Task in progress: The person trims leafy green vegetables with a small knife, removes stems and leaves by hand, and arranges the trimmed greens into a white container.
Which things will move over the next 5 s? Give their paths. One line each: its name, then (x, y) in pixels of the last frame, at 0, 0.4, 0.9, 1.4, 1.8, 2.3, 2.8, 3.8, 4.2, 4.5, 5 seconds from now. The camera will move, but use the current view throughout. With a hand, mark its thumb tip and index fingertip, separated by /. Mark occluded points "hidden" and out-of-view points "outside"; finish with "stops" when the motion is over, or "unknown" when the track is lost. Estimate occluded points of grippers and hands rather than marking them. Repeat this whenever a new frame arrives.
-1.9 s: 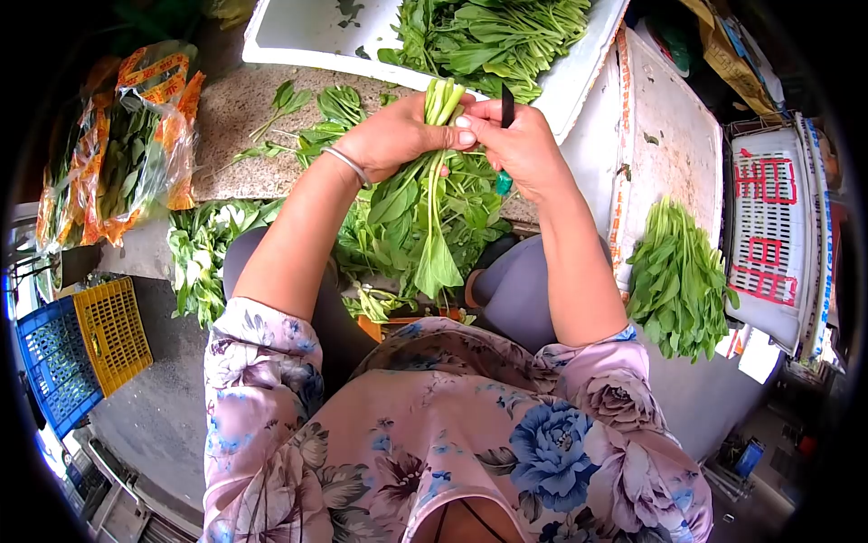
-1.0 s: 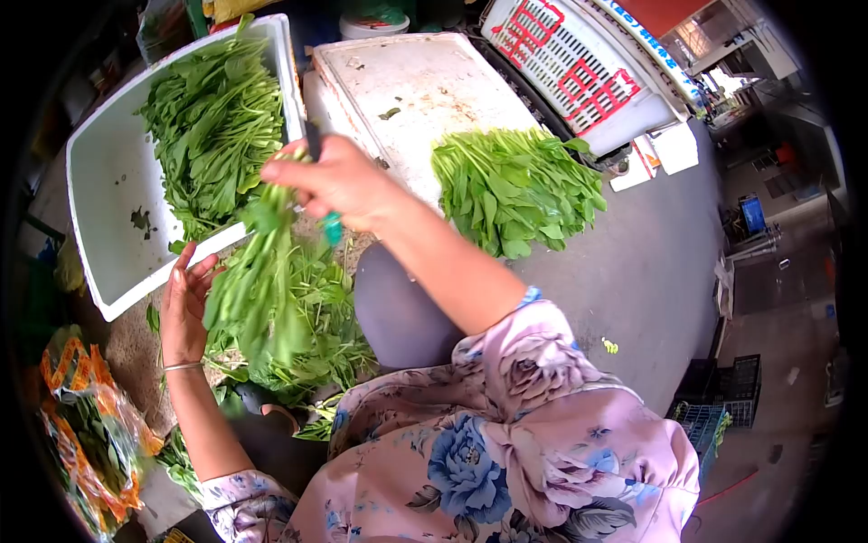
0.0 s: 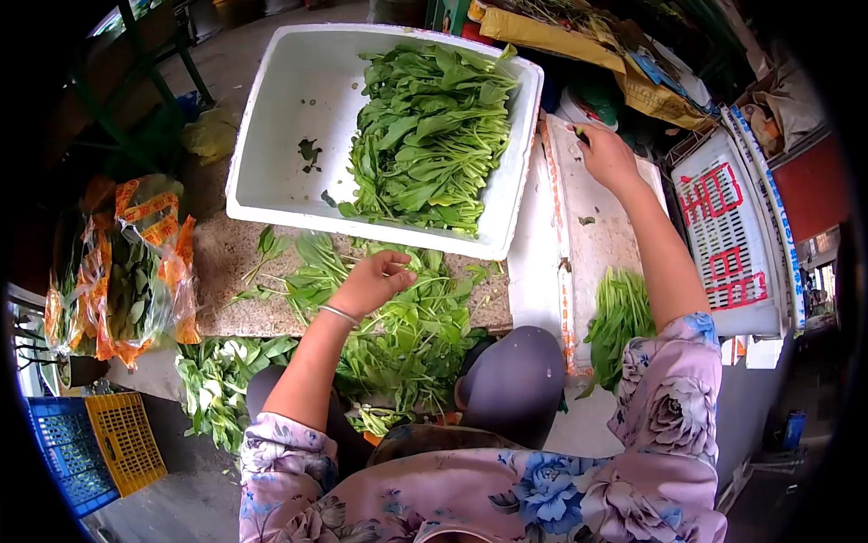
small knife with teal handle: (583, 137) (545, 144) (496, 156) (446, 170) (490, 142) hidden hidden hidden hidden hidden hidden
large bundle of leafy greens: (431, 138) (431, 138) (421, 138) (424, 134) (418, 142) (424, 162) (415, 184) (420, 183) (422, 181) (419, 178) (292, 287)
left hand: (413, 278)/(406, 263) (435, 266)/(432, 254) (440, 192)/(445, 202) (413, 147)/(437, 151) (427, 158)/(440, 160) (416, 169)/(436, 169) (383, 184)/(416, 165) (380, 186)/(419, 169) (376, 190)/(422, 166) (355, 194)/(405, 165) (268, 318)/(291, 282)
right hand: (581, 145)/(576, 128) (461, 89)/(455, 52) (452, 109)/(467, 84) (454, 180)/(451, 141) (469, 151)/(476, 147) (448, 94)/(471, 98) (446, 158)/(459, 149) (441, 140)/(462, 148) (448, 149)/(455, 148) (439, 145)/(445, 137) (294, 294)/(331, 237)

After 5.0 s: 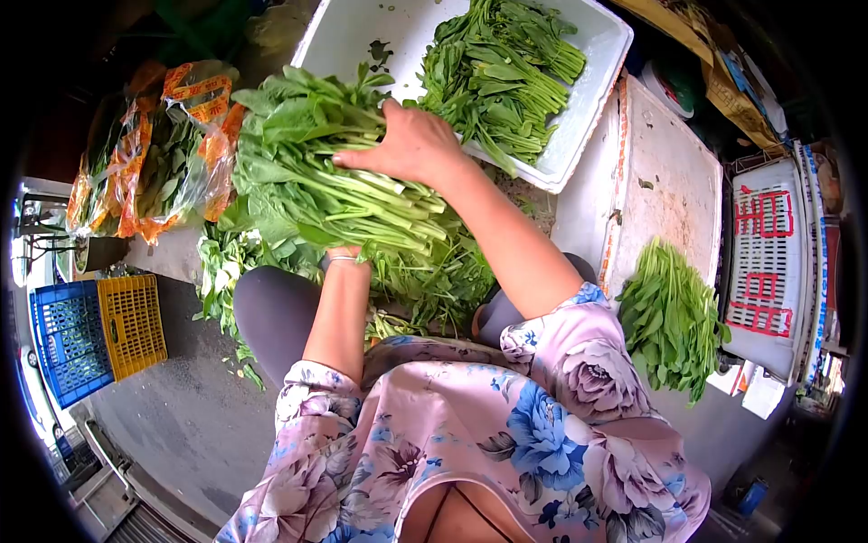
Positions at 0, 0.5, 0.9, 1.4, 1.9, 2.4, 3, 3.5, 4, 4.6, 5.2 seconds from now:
small knife with teal handle: hidden hidden (484, 182) (438, 135) (535, 119) (608, 115) (537, 145) (464, 45) (501, 119) (565, 132) (531, 178)
white foam box: (461, 68) (461, 68) (461, 68) (461, 68) (461, 68) (458, 52) (421, 62) (390, 39) (369, 59) stops
large bundle of leafy greens: (339, 170) (357, 187) (364, 192) (368, 185) (359, 191) (369, 190) (366, 185) (369, 192) (380, 174) (420, 121) (424, 138)
left hand: (308, 191)/(340, 161) (326, 216)/(354, 197) (328, 219)/(357, 196) (327, 221)/(355, 199) (337, 227)/(363, 209) (327, 225)/(365, 204) (330, 225)/(363, 203) (335, 227)/(360, 207) (350, 194)/(382, 167) (398, 129)/(427, 107) (370, 156)/(372, 165)
right hand: (344, 165)/(394, 121) (372, 185)/(406, 166) (462, 157)/(467, 157) (410, 144)/(437, 116) (384, 194)/(400, 151) (580, 106)/(616, 102) (522, 106)/(529, 110) (450, 18)/(454, 25) (464, 110)/(459, 109) (537, 109)/(538, 107) (503, 140)/(505, 143)

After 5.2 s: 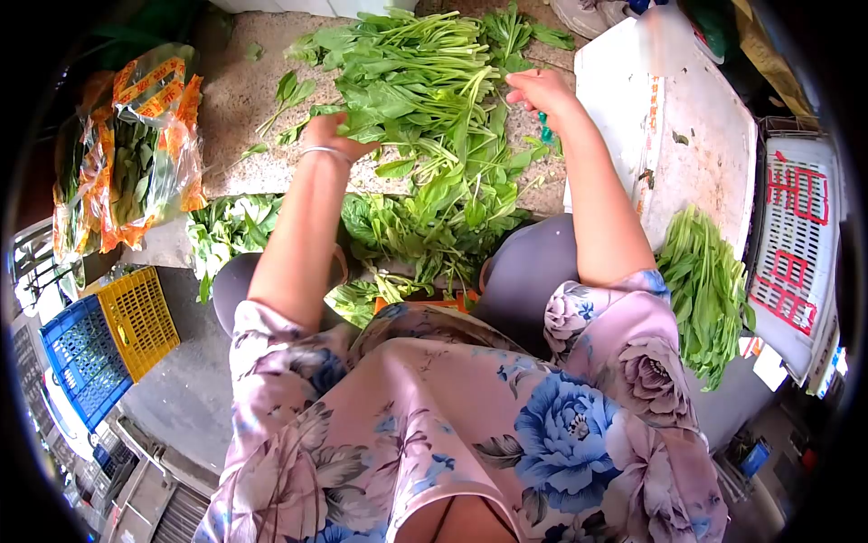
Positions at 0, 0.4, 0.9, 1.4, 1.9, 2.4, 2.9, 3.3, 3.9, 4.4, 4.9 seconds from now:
small knife with teal handle: (544, 124) (528, 90) (537, 68) (496, 126) (466, 210) (495, 170) (517, 139) (531, 120) (504, 87) (438, 170) (431, 217)
small bunch of leafy green stalks: hidden (507, 35) (524, 26) (441, 86) (349, 156) (362, 176) (340, 214) (309, 225) (297, 195) (336, 220) (350, 218)
left hand: (340, 113)/(347, 121) (263, 85)/(292, 75) (363, 85)/(365, 80) (426, 136)/(425, 97) (347, 114)/(358, 112) (376, 127)/(383, 130) (359, 204)/(356, 198) (350, 194)/(348, 180) (353, 151)/(313, 135) (353, 164)/(358, 162) (366, 166)/(363, 173)
right hand: (506, 78)/(508, 81) (518, 63)/(518, 66) (529, 32)/(534, 37) (470, 69)/(466, 78) (411, 135)/(408, 170) (404, 123)/(395, 104) (381, 194)/(383, 195) (478, 69)/(488, 75) (467, 70)/(473, 68) (390, 180)/(402, 167) (391, 151)/(383, 149)

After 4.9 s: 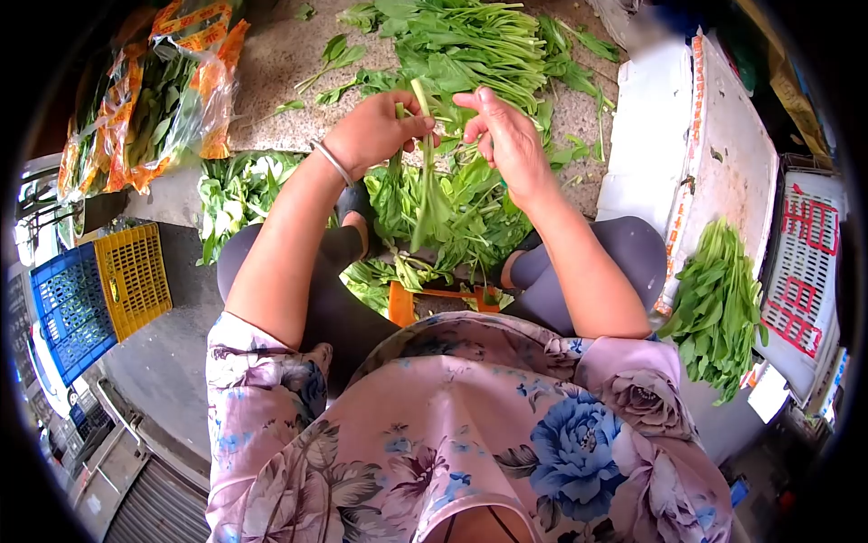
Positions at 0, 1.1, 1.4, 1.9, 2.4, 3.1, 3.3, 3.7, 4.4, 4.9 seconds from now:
small knife with teal handle: (502, 176) (527, 131) (571, 96) (524, 140) (477, 200) (491, 141) (490, 134) (480, 171) (483, 163) (509, 139)
small bunch of leafy green stalks: (414, 163) (346, 116) (383, 103) (418, 137) (398, 151) (361, 115) (369, 123) (384, 146) (363, 155) (378, 119)
left hand: (438, 115)/(430, 123) (388, 58)/(382, 62) (432, 61)/(429, 59) (480, 117)/(464, 118) (448, 146)/(424, 150) (414, 80)/(386, 75) (426, 73)/(408, 71) (448, 107)/(426, 112) (418, 89)/(410, 101) (426, 86)/(416, 80)
right hand: (477, 98)/(459, 101) (538, 93)/(528, 106) (562, 59)/(561, 66) (500, 102)/(491, 112) (465, 133)/(451, 146) (502, 99)/(502, 106) (481, 96)/(485, 98) (481, 112)/(460, 116) (507, 108)/(500, 122) (507, 101)/(511, 109)

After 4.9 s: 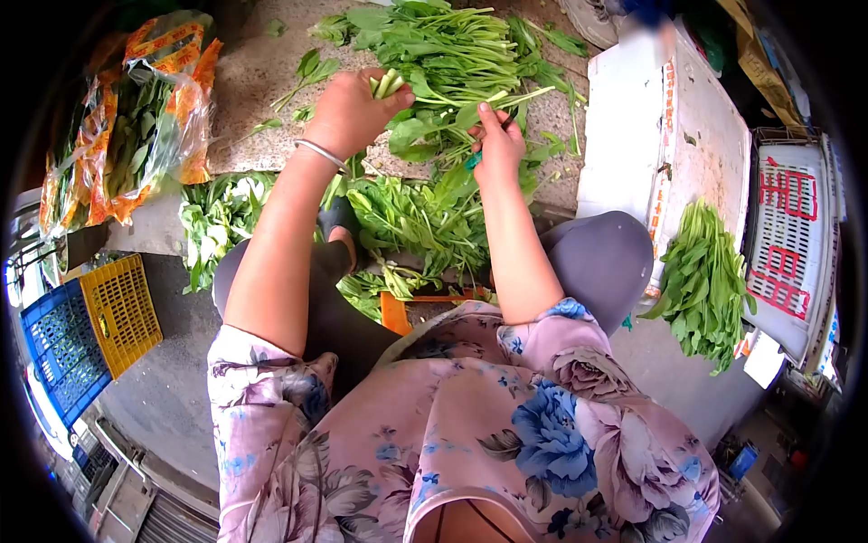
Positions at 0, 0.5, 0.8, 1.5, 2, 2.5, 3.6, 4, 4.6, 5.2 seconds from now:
small knife with teal handle: (490, 143) (485, 155) (471, 167) (437, 198) (463, 190) hidden (481, 131) (493, 131) (523, 117) (505, 144)
small bunch of leafy green stalks: (364, 133) (375, 166) (366, 178) (369, 176) (362, 186) (362, 174) (348, 141) (328, 140) (340, 114) (387, 178)
left hand: (410, 97)/(398, 92) (434, 120)/(431, 108) (406, 89)/(402, 100) (403, 91)/(410, 95) (432, 137)/(432, 126) (419, 162)/(405, 148) (382, 121)/(363, 93) (366, 88)/(335, 65) (379, 84)/(356, 65) (441, 164)/(432, 120)
right hand: (486, 106)/(490, 114) (472, 113)/(463, 119) (425, 156)/(423, 164) (417, 158)/(409, 172) (450, 130)/(429, 118) (443, 137)/(431, 122) (499, 92)/(496, 100) (504, 94)/(494, 100) (518, 77)/(516, 85) (473, 105)/(479, 111)

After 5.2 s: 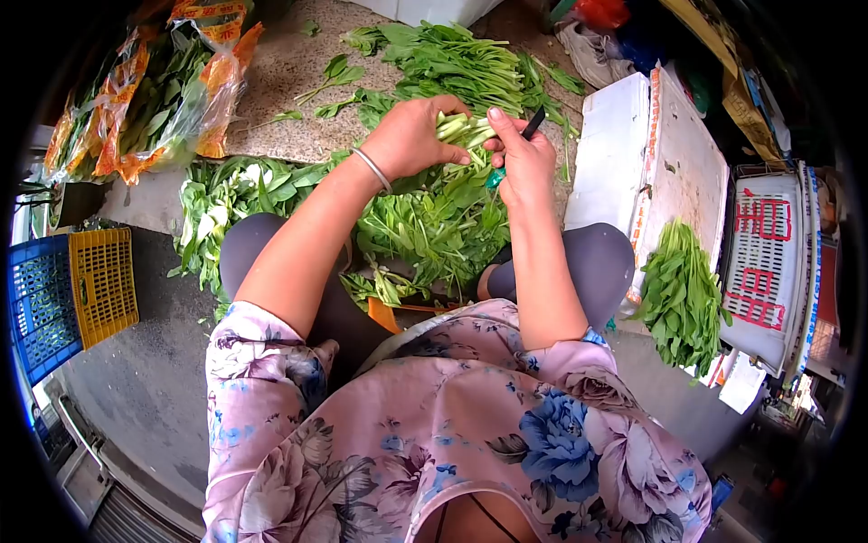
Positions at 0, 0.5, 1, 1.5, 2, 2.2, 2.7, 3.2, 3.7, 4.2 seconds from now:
small knife with teal handle: (517, 147) (492, 188) (484, 228) (485, 194) (475, 182) (467, 186) (461, 167) (499, 159) (496, 169) (463, 198)
small bunch of leafy green stalks: (414, 163) (402, 183) (392, 195) (392, 199) (387, 197) (293, 168) (361, 186) (331, 138) (410, 154) (388, 167)
left hand: (463, 156)/(459, 119) (453, 151)/(452, 129) (444, 182)/(449, 162) (454, 174)/(451, 160) (444, 172)/(441, 158) (387, 149)/(378, 127) (414, 163)/(399, 148) (393, 112)/(374, 95) (447, 158)/(433, 122) (423, 162)/(410, 143)
right hand: (496, 111)/(498, 118) (498, 147)/(475, 141) (489, 173)/(467, 164) (462, 174)/(454, 164) (455, 160)/(448, 162) (451, 187)/(459, 192) (450, 138)/(443, 143) (477, 156)/(484, 154) (481, 142)/(475, 138) (464, 155)/(450, 158)

